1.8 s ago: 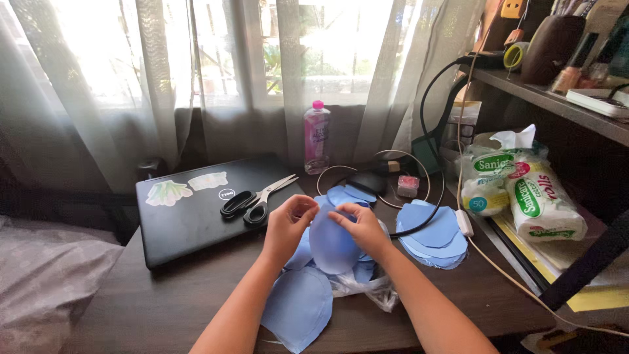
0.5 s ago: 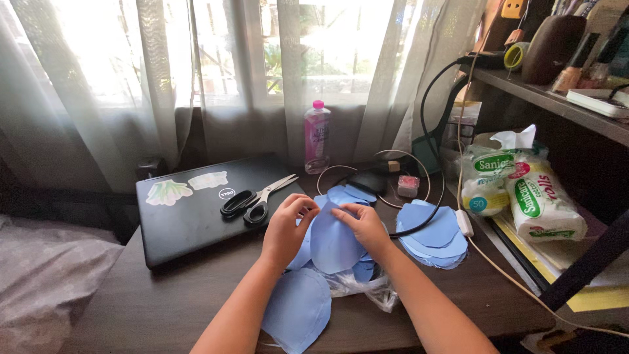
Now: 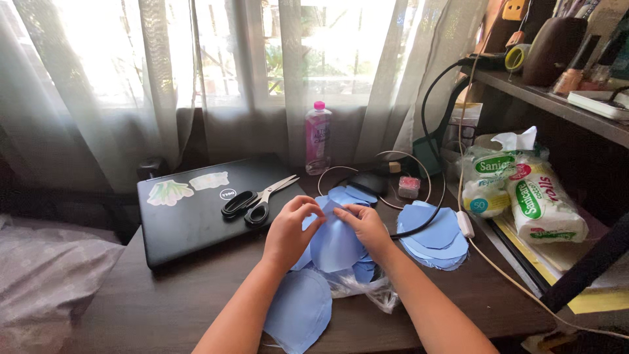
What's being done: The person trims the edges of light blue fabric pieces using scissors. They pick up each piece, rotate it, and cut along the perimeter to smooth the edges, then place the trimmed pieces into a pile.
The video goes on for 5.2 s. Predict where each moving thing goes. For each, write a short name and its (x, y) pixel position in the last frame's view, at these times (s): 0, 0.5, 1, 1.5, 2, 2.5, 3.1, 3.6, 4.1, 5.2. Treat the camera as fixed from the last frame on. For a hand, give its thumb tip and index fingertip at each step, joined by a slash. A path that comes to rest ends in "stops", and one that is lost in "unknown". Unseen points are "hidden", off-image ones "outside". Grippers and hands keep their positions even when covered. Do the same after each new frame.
light blue fabric petal: (334, 239) (336, 231) (340, 213) (332, 218) (332, 219) (330, 223) (331, 223) (335, 209) (328, 214) (268, 191)
left hand: (324, 220)/(320, 215) (315, 202)/(309, 202) (309, 206)/(308, 196) (298, 198)/(302, 195) (309, 206)/(308, 196) (314, 209)/(308, 197) (319, 214)/(309, 195) (326, 229)/(311, 194) (312, 221)/(318, 214) (246, 184)/(240, 178)
right hand: (338, 211)/(330, 214) (343, 206)/(337, 208) (360, 195)/(356, 192) (348, 202)/(346, 200) (350, 201)/(347, 199) (347, 203)/(344, 202) (347, 202)/(345, 202) (358, 196)/(353, 194) (359, 202)/(357, 202) (319, 246)/(323, 241)

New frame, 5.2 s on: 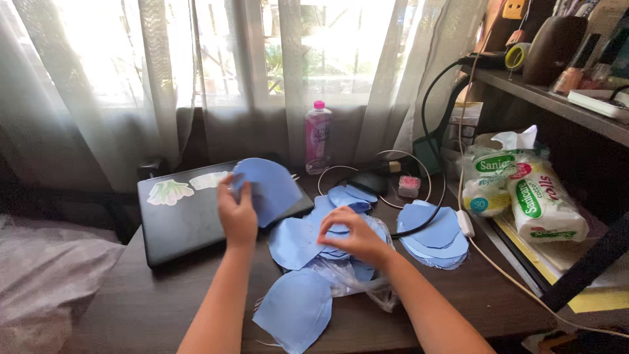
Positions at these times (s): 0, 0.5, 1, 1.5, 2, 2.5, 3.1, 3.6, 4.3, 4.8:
light blue fabric petal: (267, 190) (232, 213) (227, 221) stops
light blue fabric petal: (296, 243) (296, 244) (316, 211) (328, 195) (314, 205) (321, 210) (319, 229) (323, 237) stops
left hand: (245, 184)/(239, 177) (214, 207)/(204, 186) (271, 188)/(276, 188) (307, 213)/(299, 194) (287, 197)/(279, 178) (294, 198)/(300, 187) (307, 211)/(306, 196) (316, 218)/(313, 212) (309, 207)/(305, 206) (313, 212)/(307, 209)
right hand: (319, 245)/(323, 240) (325, 257)/(308, 241) (340, 209)/(335, 208) (353, 200)/(347, 194) (344, 214)/(346, 186) (327, 220)/(321, 200) (335, 221)/(328, 212) (331, 218)/(323, 218) stops

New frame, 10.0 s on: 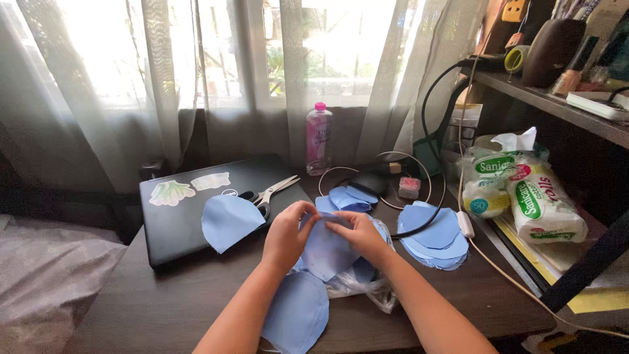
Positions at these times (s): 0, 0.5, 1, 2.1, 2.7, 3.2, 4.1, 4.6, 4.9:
light blue fabric petal: (328, 245) (332, 206) (322, 219) (326, 212) (330, 206) (328, 207) (328, 206) (325, 210) (334, 204)
left hand: (321, 217)/(314, 211) (315, 220)/(316, 218) (323, 224)/(317, 215) (314, 213)/(308, 202) (320, 221)/(317, 217) (323, 225)/(320, 219) (323, 220)/(319, 218) (305, 205)/(298, 203) (321, 218)/(316, 214)
right hand: (329, 227)/(324, 221) (348, 201)/(357, 202) (337, 214)/(327, 222) (344, 208)/(335, 212) (341, 210)/(334, 212) (337, 215)/(334, 206) (336, 215)/(333, 204) (342, 211)/(336, 205) (348, 205)/(342, 204)

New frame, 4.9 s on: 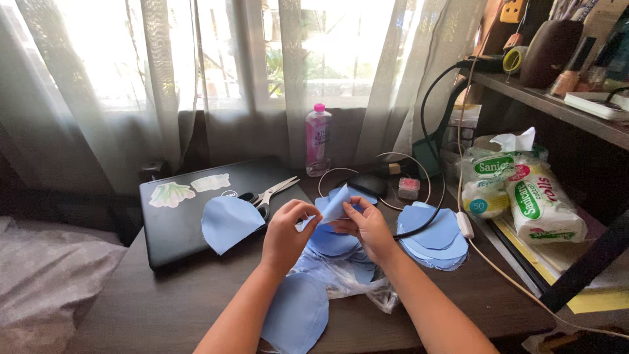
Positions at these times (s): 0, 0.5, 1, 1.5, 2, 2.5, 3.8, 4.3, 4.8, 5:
light blue fabric petal: (334, 205) (334, 206) (334, 206) (333, 205) (330, 208) (331, 207) (330, 210) (333, 203) (324, 206) (317, 209)
left hand: (321, 218)/(316, 214) (323, 222)/(317, 219) (323, 222)/(317, 219) (321, 218)/(314, 213) (315, 212)/(309, 210) (313, 212)/(308, 210) (310, 210)/(307, 210) (308, 207)/(304, 209) (313, 213)/(298, 188) (308, 209)/(294, 189)
right hand: (348, 205)/(342, 204) (346, 206)/(339, 205) (347, 204)/(340, 206) (346, 204)/(341, 206) (347, 204)/(341, 205) (346, 204)/(339, 206) (347, 205)/(341, 207) (357, 198)/(339, 196) (365, 195)/(336, 200) (336, 214)/(327, 210)

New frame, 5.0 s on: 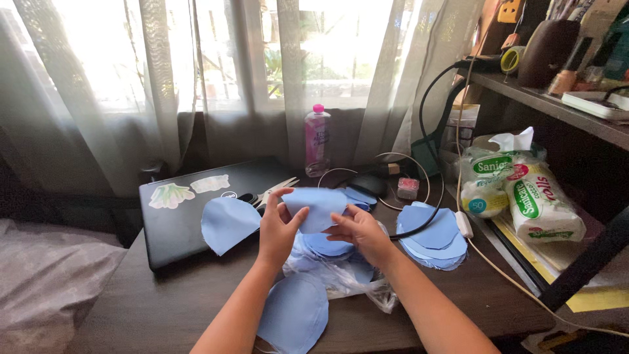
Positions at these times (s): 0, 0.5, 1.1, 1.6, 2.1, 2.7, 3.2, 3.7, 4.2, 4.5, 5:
light blue fabric petal: (316, 208) (331, 209) (328, 212) (332, 207) (334, 208) (323, 209) (335, 206) (336, 206) (338, 206) (339, 206) (329, 216)
left hand: (308, 208)/(294, 189) (324, 225)/(317, 219) (310, 213)/(306, 209) (320, 224)/(314, 220) (314, 217)/(309, 213) (308, 216)/(312, 202) (296, 204)/(303, 200) (305, 209)/(306, 208) (307, 210)/(308, 209) (307, 213)/(308, 210) (313, 214)/(312, 206)
right hand: (336, 214)/(326, 209) (337, 213)/(331, 208) (338, 214)/(328, 212) (346, 209)/(336, 206) (346, 209)/(336, 204) (343, 209)/(333, 203) (346, 210)/(342, 207) (346, 208)/(341, 206) (346, 208)/(343, 207) (347, 207)/(344, 205) (339, 217)/(335, 213)

